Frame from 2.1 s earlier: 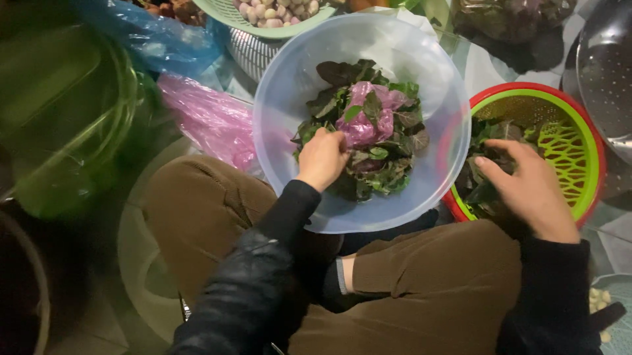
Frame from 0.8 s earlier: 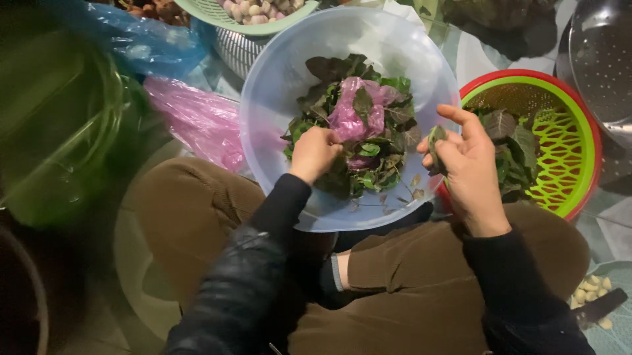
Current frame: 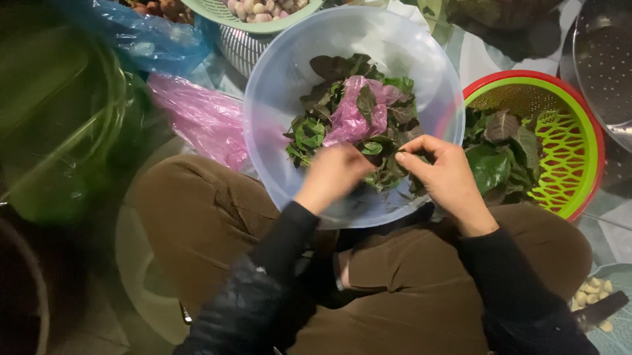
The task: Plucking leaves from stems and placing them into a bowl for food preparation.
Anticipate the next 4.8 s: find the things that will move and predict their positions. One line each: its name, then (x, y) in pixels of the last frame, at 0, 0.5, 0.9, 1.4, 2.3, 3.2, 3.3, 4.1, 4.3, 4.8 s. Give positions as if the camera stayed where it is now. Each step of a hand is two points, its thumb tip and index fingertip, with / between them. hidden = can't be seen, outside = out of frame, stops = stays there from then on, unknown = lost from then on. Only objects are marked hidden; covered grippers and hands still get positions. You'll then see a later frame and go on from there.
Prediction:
glossy bright green leaf: (309, 133) (356, 142) (409, 163) (417, 170) (420, 176) (410, 185) (425, 166) (404, 190) (405, 185) (411, 182)
left hand: (373, 167)/(369, 169) (343, 138)/(340, 118) (380, 161)/(377, 149) (380, 176)/(378, 165) (334, 160)/(335, 156) (379, 168)/(382, 165) (378, 164)/(380, 156) (372, 154)/(359, 139) (365, 155)/(352, 144) (366, 153)/(356, 144)
right hand: (400, 159)/(400, 152) (406, 156)/(396, 141) (421, 139)/(417, 137) (420, 151)/(412, 144) (426, 158)/(416, 156) (391, 156)/(389, 149) (415, 139)/(414, 137) (386, 163)/(378, 157) (394, 162)/(386, 149) (395, 147)/(395, 145)

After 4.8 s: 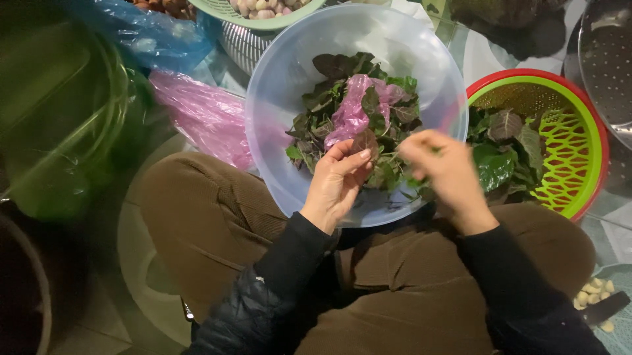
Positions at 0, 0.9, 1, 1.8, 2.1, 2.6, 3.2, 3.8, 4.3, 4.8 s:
purple-brown leaf: (363, 144) (352, 142) (344, 139) (390, 154) (390, 159) (396, 172) (397, 166) (392, 180) (419, 152) (423, 150)
left hand: (369, 152)/(359, 143) (355, 153)/(348, 148) (348, 148)/(339, 144) (374, 174)/(376, 159) (372, 175)/(383, 162) (389, 173)/(393, 168) (386, 170)/(392, 165) (390, 162)/(392, 155) (379, 180)/(376, 182) (324, 128)/(326, 120)
right hand: (399, 146)/(398, 144) (380, 185)/(383, 184) (393, 175)/(394, 172) (405, 146)/(395, 145) (400, 150)/(391, 152) (400, 152)/(397, 148) (405, 142)/(397, 142) (393, 172)/(385, 167) (421, 133)/(416, 131) (424, 136)/(418, 125)

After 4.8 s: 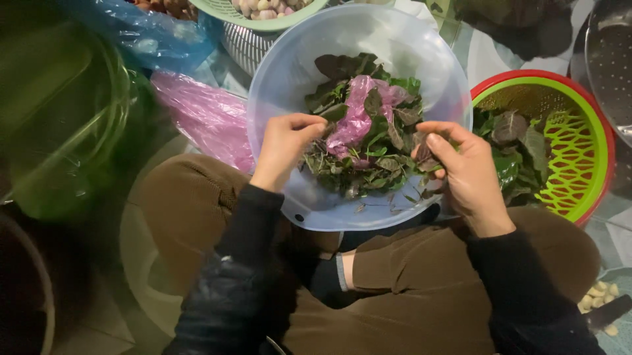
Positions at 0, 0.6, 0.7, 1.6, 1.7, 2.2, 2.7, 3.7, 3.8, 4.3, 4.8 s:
purple-brown leaf: (425, 153) hidden hidden hidden hidden hidden hidden hidden hidden (545, 139) (545, 139)
dull olive leaf with stem: hidden hidden hidden (353, 179) (351, 175) (372, 166) (389, 159) (432, 177) (443, 171) hidden hidden
left hand: (325, 130)/(327, 122) (381, 195)/(380, 189) (324, 162)/(323, 156) (353, 169)/(353, 163) (359, 174)/(362, 160) (368, 174)/(373, 137) (372, 176)/(385, 140) (428, 215)/(415, 194) (413, 200)/(413, 184) (411, 236)/(424, 225) (435, 217)/(430, 206)
right hand: (426, 139)/(420, 127) (419, 142)/(413, 151) (419, 141)/(415, 153) (409, 147)/(424, 169) (404, 158)/(418, 170) (391, 166)/(391, 157) (394, 162)/(398, 158) (429, 162)/(411, 143) (446, 152)/(430, 135) (546, 139)/(570, 123) (448, 212)/(440, 193)

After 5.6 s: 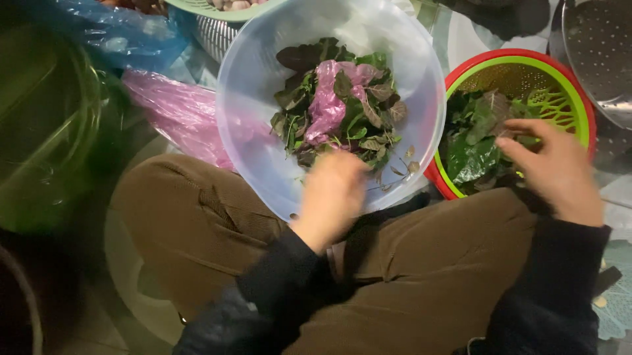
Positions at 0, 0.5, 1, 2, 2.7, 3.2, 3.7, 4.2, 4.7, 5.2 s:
left hand: (355, 188)/(364, 180) (339, 154)/(335, 146) (328, 138)/(330, 130) (321, 127)/(321, 119) (339, 154)/(337, 156) (346, 153)/(348, 150) (332, 149)/(341, 141) (370, 140)/(373, 132) (381, 145)/(382, 140) (325, 162)/(330, 159)
right hand: (499, 144)/(504, 130) (458, 135)/(451, 130) (403, 140)/(396, 128) (398, 134)/(398, 138) (386, 151)/(373, 142) (405, 127)/(404, 144) (384, 154)/(372, 142) (377, 160)/(371, 155) (386, 149)/(384, 146) (433, 114)/(434, 108)

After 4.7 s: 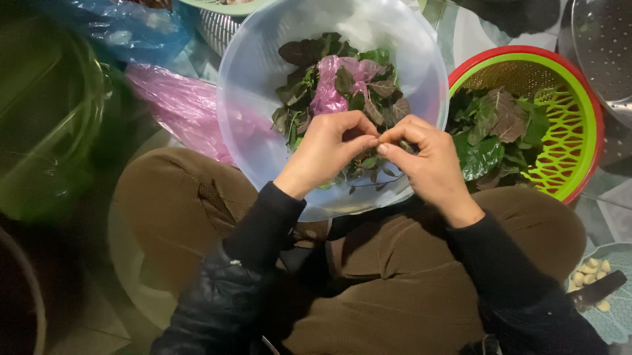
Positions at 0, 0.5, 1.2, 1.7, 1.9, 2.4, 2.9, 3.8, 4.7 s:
leafy green and purple sprig: hidden hidden hidden (322, 45) (322, 45) (298, 49) (360, 109) (375, 132) (391, 116)
left hand: (377, 142)/(377, 137) (322, 159)/(327, 155) (357, 153)/(358, 153) (360, 151)/(357, 161) (305, 107)/(297, 71) (290, 76)/(289, 56) (362, 136)/(358, 113) (369, 146)/(369, 146) (381, 125)/(380, 118)
right hand: (382, 147)/(380, 144) (430, 111)/(431, 105) (363, 172)/(357, 167) (383, 142)/(380, 144) (409, 127)/(406, 124) (404, 128)/(401, 130) (378, 142)/(379, 127) (379, 151)/(377, 145) (406, 125)/(408, 118)

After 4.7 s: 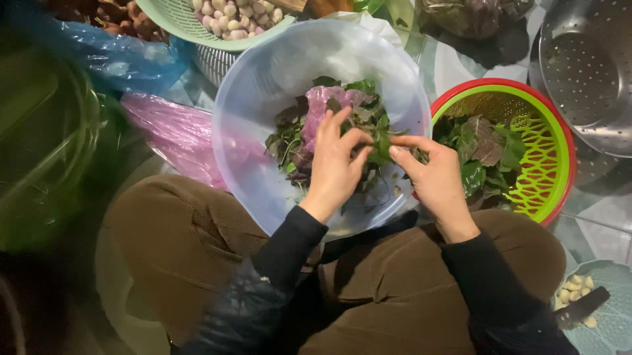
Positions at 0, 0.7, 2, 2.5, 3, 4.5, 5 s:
leafy green and purple sprig: (378, 141) (379, 147) (372, 157) hidden hidden hidden hidden
left hand: (369, 149)/(368, 142) (374, 164)/(377, 154) (371, 180)/(369, 183) (320, 160)/(322, 145) (358, 155)/(351, 151) (385, 156)/(378, 134) (384, 163)/(384, 153)
right hand: (392, 149)/(394, 143) (385, 159)/(380, 156) (379, 164)/(372, 148) (453, 130)/(449, 124) (475, 135)/(479, 119) (459, 130)/(450, 116) (400, 149)/(398, 144)

